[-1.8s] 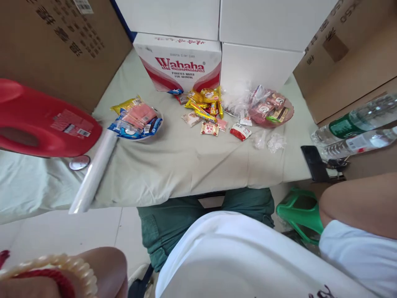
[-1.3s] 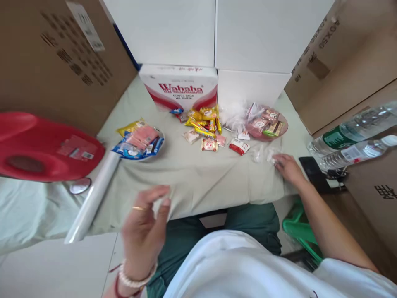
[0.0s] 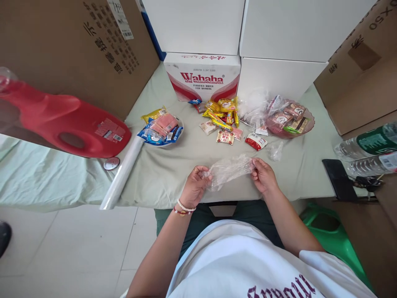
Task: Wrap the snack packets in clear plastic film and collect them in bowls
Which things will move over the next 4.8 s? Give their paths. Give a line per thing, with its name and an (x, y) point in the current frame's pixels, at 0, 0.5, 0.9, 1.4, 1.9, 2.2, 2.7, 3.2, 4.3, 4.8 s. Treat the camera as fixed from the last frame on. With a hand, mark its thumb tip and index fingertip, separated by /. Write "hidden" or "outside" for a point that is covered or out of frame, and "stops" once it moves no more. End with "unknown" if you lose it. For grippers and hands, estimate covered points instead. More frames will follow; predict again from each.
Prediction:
clear plastic film sheet: (230, 171) (236, 175) (236, 175) (227, 181) (222, 167) (225, 171) (222, 174) (223, 176) (225, 179) (225, 179)
bunch of yellow snack sticks: (218, 120) (218, 120) (218, 120) (218, 120) (218, 120) (218, 120) (218, 120) (218, 120) (208, 106) (216, 99)
left hand: (213, 176)/(206, 171) (222, 177)/(221, 170) (208, 186)/(215, 189) (213, 183)/(207, 176) (191, 154)/(189, 156) (218, 173)/(219, 167) (185, 177)/(192, 171) (203, 175)/(200, 160) (203, 176)/(200, 160) (205, 177)/(196, 159)
right hand: (252, 159)/(254, 163) (257, 159)/(256, 160) (264, 164)/(261, 165) (240, 172)/(242, 163) (246, 163)/(245, 165) (242, 166)/(241, 168) (252, 163)/(249, 157) (241, 158)/(239, 155) (215, 116)/(217, 109) (219, 112)/(223, 104)

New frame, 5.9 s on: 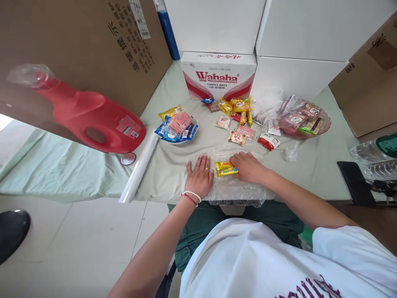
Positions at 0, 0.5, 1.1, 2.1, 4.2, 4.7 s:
clear plastic film sheet: (236, 179) (236, 179) (236, 179) (229, 168) (238, 162) (232, 164)
bunch of yellow snack sticks: (226, 168) (223, 166) (224, 169) (232, 168) (232, 161) (232, 164)
right hand: (235, 174)/(231, 166) (228, 169)/(227, 163) (228, 175)/(228, 165) (255, 183)/(248, 184) (238, 170)/(232, 171) (243, 156)/(244, 157)

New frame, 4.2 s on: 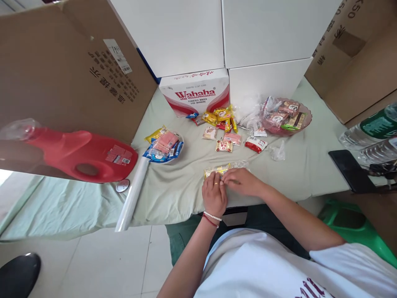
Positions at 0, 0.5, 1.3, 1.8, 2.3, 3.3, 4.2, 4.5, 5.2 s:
clear plastic film sheet: (227, 171) (222, 173) (213, 172) (217, 161) (253, 153) hidden (281, 121) stops
clear plastic film sheet: (278, 150) (278, 150) (278, 150) (278, 150) (278, 150) (278, 150) (243, 177) (230, 177) (223, 178)
bunch of yellow snack sticks: (220, 171) (221, 173) (213, 171) (217, 161) (253, 152) hidden (281, 121) stops
left hand: (221, 181)/(221, 173) (224, 185)/(224, 172) (201, 191)/(202, 188) (209, 178)/(200, 170) (228, 179)/(223, 173) (213, 191)/(215, 188) (232, 175)/(233, 173) (217, 175)/(215, 178) (210, 177)/(208, 181)
right hand: (227, 178)/(222, 180) (231, 163)/(232, 164) (216, 176)/(214, 175) (223, 165)/(221, 166) (263, 156)/(258, 153) unknown

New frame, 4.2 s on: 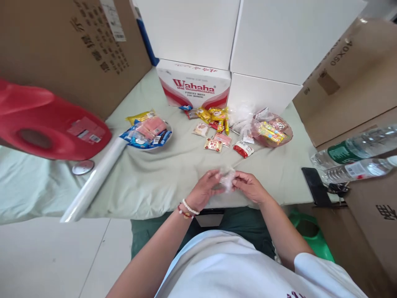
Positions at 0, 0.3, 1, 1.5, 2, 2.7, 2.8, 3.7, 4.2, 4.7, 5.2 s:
clear plastic film sheet: (227, 179) (214, 177) (205, 177) (215, 182) (210, 178) (219, 183) (215, 180) (218, 177) (214, 177) stops
golden yellow snack packet: (218, 113) (218, 113) (218, 113) (218, 113) (218, 113) (218, 113) (218, 113) (218, 113) (216, 114) (221, 140) (215, 151)
left hand: (218, 175)/(218, 173) (203, 173)/(199, 176) (195, 174)/(190, 178) (188, 170)/(184, 176) (189, 168)/(186, 172) (196, 175)/(194, 182) (190, 178)/(187, 181) (197, 177)/(191, 162) (203, 180)/(200, 163) (204, 181)/(199, 164) (200, 182)/(195, 167)
right hand: (233, 181)/(230, 180) (229, 181)/(230, 180) (218, 187)/(215, 186) (245, 180)/(244, 182) (226, 177)/(228, 182) (239, 168)/(244, 172) (237, 168)/(241, 171) (245, 150)/(245, 153) (222, 120)/(220, 111) (237, 117)/(233, 117) (212, 154)/(219, 151)

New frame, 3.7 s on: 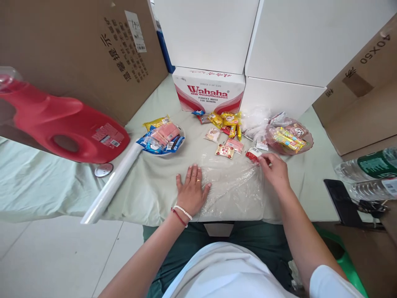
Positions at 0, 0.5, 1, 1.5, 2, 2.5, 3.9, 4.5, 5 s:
golden yellow snack packet: (231, 119) (229, 118) (234, 146) (227, 157) (232, 164) (222, 176) stops
left hand: (208, 184)/(203, 168) (214, 187)/(211, 169) (215, 188)/(211, 170) (211, 189)/(206, 173) (211, 189)/(205, 171) (211, 188)/(205, 171) (210, 187)/(204, 170) (211, 188)/(205, 170) (196, 197)/(202, 179)
right hand: (259, 158)/(259, 160) (235, 125)/(233, 115) (252, 122)/(247, 122) (224, 160)/(231, 157) (232, 172)/(228, 159) (283, 122)/(286, 118) (255, 121)/(257, 109) (299, 151)/(295, 144) (245, 215)/(238, 206)

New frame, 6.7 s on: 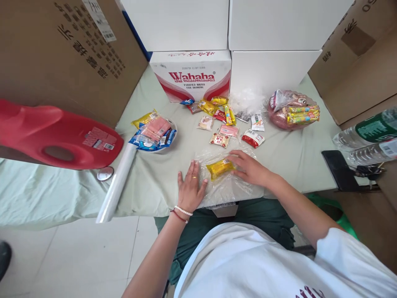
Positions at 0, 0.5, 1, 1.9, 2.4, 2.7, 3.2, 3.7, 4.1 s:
clear plastic film sheet: (228, 177) (223, 177) (219, 165) (212, 165) (221, 163) (222, 163) (221, 165) (220, 166) (219, 168)
left hand: (204, 179)/(198, 162) (206, 203)/(207, 183) (198, 169)/(199, 176) (212, 176)/(218, 166) (213, 174)/(218, 166) (213, 174)/(218, 166) (213, 175)/(218, 166) (213, 174)/(218, 168) (198, 174)/(200, 167)
right hand: (233, 173)/(225, 160) (244, 182)/(239, 183) (230, 152)/(228, 151) (223, 158)/(213, 157) (221, 141)/(221, 144) (218, 154)/(209, 143) (212, 153)/(209, 148) (210, 152)/(214, 156) (216, 175)/(207, 173)

